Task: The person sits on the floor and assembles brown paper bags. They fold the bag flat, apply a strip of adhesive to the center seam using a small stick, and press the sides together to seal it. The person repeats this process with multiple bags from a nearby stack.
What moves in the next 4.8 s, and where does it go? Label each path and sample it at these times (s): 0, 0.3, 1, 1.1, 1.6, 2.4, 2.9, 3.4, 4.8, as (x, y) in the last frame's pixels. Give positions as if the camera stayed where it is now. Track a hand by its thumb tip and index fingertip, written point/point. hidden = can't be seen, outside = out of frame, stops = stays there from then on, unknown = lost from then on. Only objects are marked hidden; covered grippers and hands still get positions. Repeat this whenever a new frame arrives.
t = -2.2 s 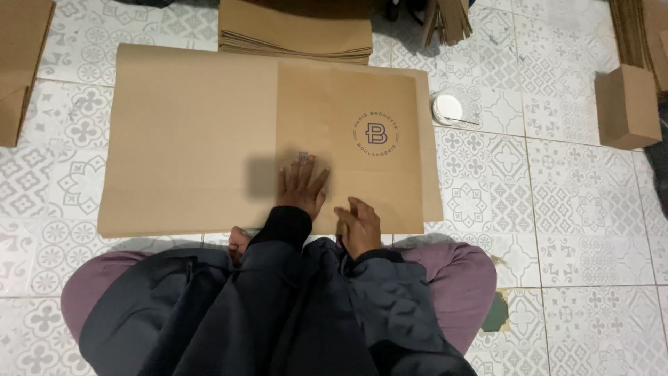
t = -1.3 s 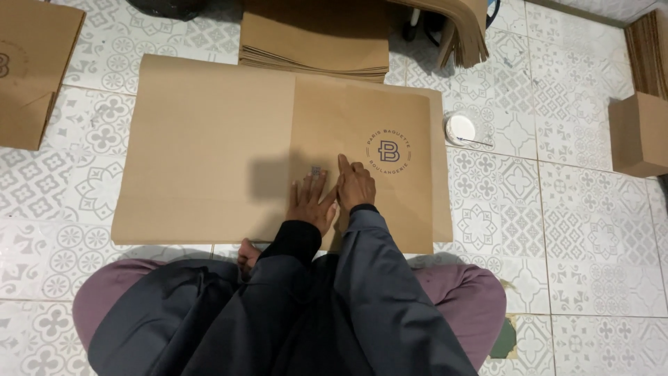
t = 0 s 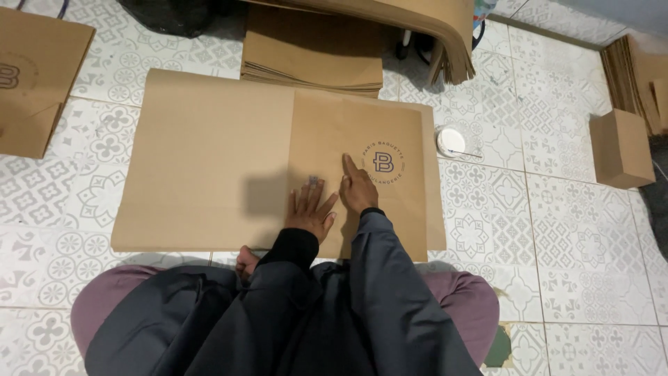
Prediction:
left hand: (336, 213)/(337, 193) (335, 213)/(337, 193) (333, 213)/(335, 191) (333, 214)/(334, 193) (333, 213)/(334, 192) (333, 214)/(334, 191) (333, 214)/(334, 192) (334, 215)/(334, 193) (339, 241)/(340, 209)
right hand: (348, 176)/(347, 155) (346, 188)/(341, 182) (344, 219)/(344, 195) (341, 213)/(340, 189) (342, 237)/(337, 221) (344, 227)/(334, 212) (344, 220)/(337, 201) (345, 217)/(340, 197) (348, 258)/(344, 235)

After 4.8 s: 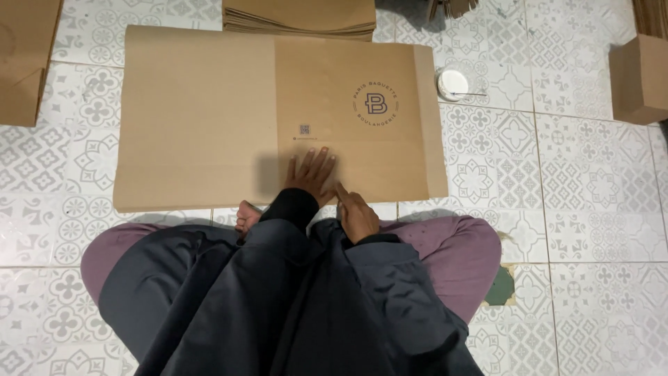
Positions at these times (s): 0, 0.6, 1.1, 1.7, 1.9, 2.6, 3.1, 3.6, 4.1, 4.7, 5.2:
brown paper bag with logo: (350, 120) (349, 119) (349, 119) (349, 127) (350, 127) (346, 131) (312, 78) (296, 15) outside outside outside
left hand: (334, 191)/(334, 158) (334, 210)/(332, 158) (332, 210)/(330, 157) (337, 213)/(345, 188) (306, 188)/(289, 164) (282, 200)/(272, 168) (240, 151)/(228, 118) (197, 51)/(209, 60) outside (196, 21)/(203, 35) (253, 160)/(242, 147)
right hand: (343, 206)/(337, 184) (342, 197)/(338, 185) (341, 213)/(333, 199) (438, 168)/(438, 172) (428, 179)/(436, 180) (432, 187)/(437, 178) (405, 140)/(409, 132) (362, 72)/(380, 55) (354, 22)/(368, 1) (399, 74)/(409, 70) (429, 175)/(435, 173)

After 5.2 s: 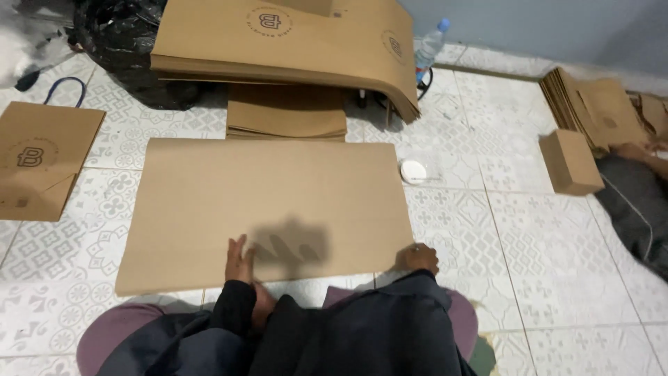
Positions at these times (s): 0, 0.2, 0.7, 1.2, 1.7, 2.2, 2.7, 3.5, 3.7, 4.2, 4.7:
brown paper bag sheet with logo: (269, 209) (269, 209) (269, 209) (276, 206) (270, 203) (287, 197) (271, 196) (272, 205) (273, 203) (271, 201) (285, 212)
left hand: (252, 245)/(243, 234) (270, 266)/(260, 256) (270, 276)/(268, 269) (269, 275)/(259, 259) (264, 253)/(262, 242) (263, 224)/(257, 215) (241, 228)/(228, 212) (249, 240)/(233, 216) (249, 241)/(235, 218) (247, 241)/(235, 219) (272, 211)/(261, 188)
right hand: (410, 249)/(416, 246) (415, 249)/(420, 247) (423, 246)/(421, 241) (418, 245)/(422, 246) (369, 239)/(374, 226) (265, 268)/(258, 260) (295, 193)/(306, 171) (289, 199)/(299, 181) (290, 200)/(301, 184) (285, 240)/(325, 208) (319, 252)/(348, 219)

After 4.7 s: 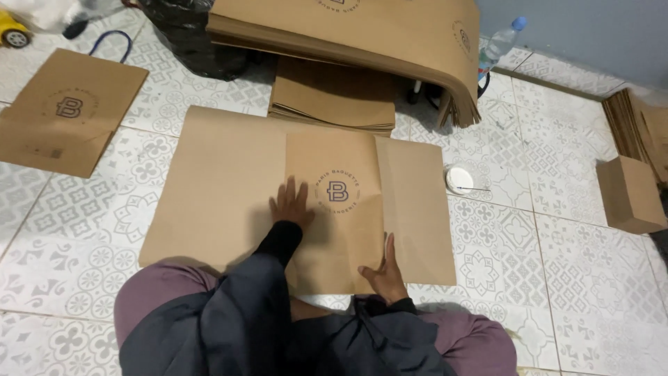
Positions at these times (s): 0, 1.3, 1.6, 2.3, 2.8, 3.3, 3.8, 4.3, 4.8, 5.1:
brown paper bag sheet with logo: (318, 211) (325, 220) (328, 222) stops
left hand: (311, 211)/(303, 184) (321, 182)/(313, 163) (319, 176)/(311, 161) (320, 178)/(308, 153) (321, 180)/(309, 153) (323, 180)/(311, 152) (323, 180)/(311, 150) stops
right hand: (361, 266)/(394, 234) (362, 178)/(373, 163) (358, 164)/(368, 150) (358, 165)/(369, 153) (363, 161)/(374, 153) (364, 160)/(374, 152) stops

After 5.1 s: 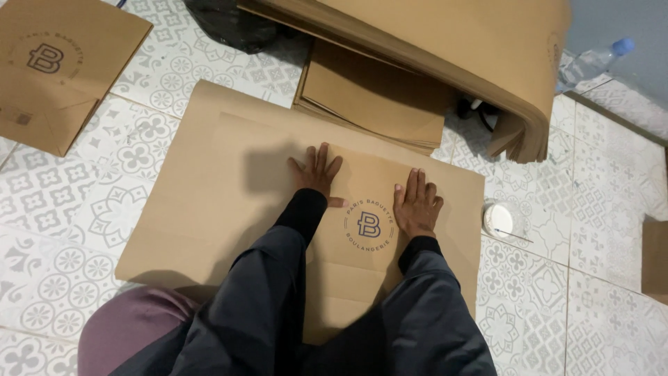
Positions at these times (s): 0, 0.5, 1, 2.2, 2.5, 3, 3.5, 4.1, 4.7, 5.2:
brown paper bag sheet with logo: (340, 238) (342, 238) (346, 244) (345, 234) (350, 237) (353, 235) (350, 233) (354, 234) (364, 243) (364, 246)
left hand: (346, 202)/(339, 158) (346, 202)/(340, 161) (336, 208)/(331, 171) (344, 259)/(327, 219) (346, 259)/(330, 220) (344, 256)/(330, 218) (345, 259)/(329, 220) (279, 222)/(256, 200) (262, 205)/(241, 193) (259, 209)/(253, 203)
right hand: (399, 184)/(415, 171) (404, 236)/(410, 214) (403, 274)/(409, 249) (400, 262)/(409, 252) (398, 298)/(411, 285) (397, 341)/(403, 331) (402, 318)/(406, 319) (437, 324)/(436, 327) (322, 326)/(334, 295) (320, 326)/(333, 293)

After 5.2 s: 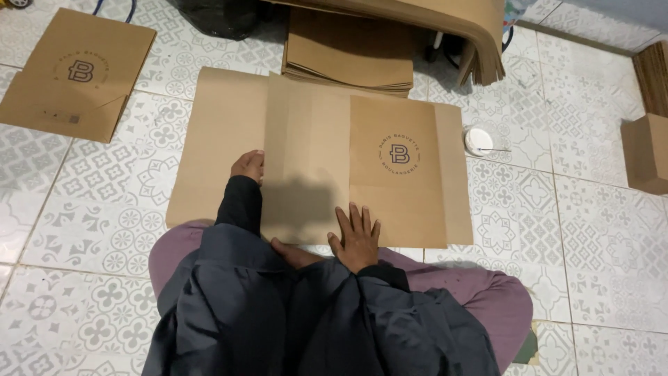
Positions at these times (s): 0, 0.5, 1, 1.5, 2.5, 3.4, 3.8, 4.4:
brown paper bag sheet with logo: (355, 167) (364, 170) (364, 166) (371, 167) stops
left hand: (264, 153)/(259, 153) (285, 149)/(286, 145) (283, 139)/(284, 147) (283, 147)/(300, 151) (304, 159)/(309, 154) (327, 189)/(319, 168) (327, 186)/(320, 158) (335, 131)/(323, 109)
right hand: (329, 233)/(336, 209) (323, 218)/(326, 199) (321, 211)/(314, 186) (317, 206)/(312, 183) (317, 205)/(312, 183) (362, 182)/(363, 174) (349, 194)/(354, 174) (348, 192)/(354, 172)

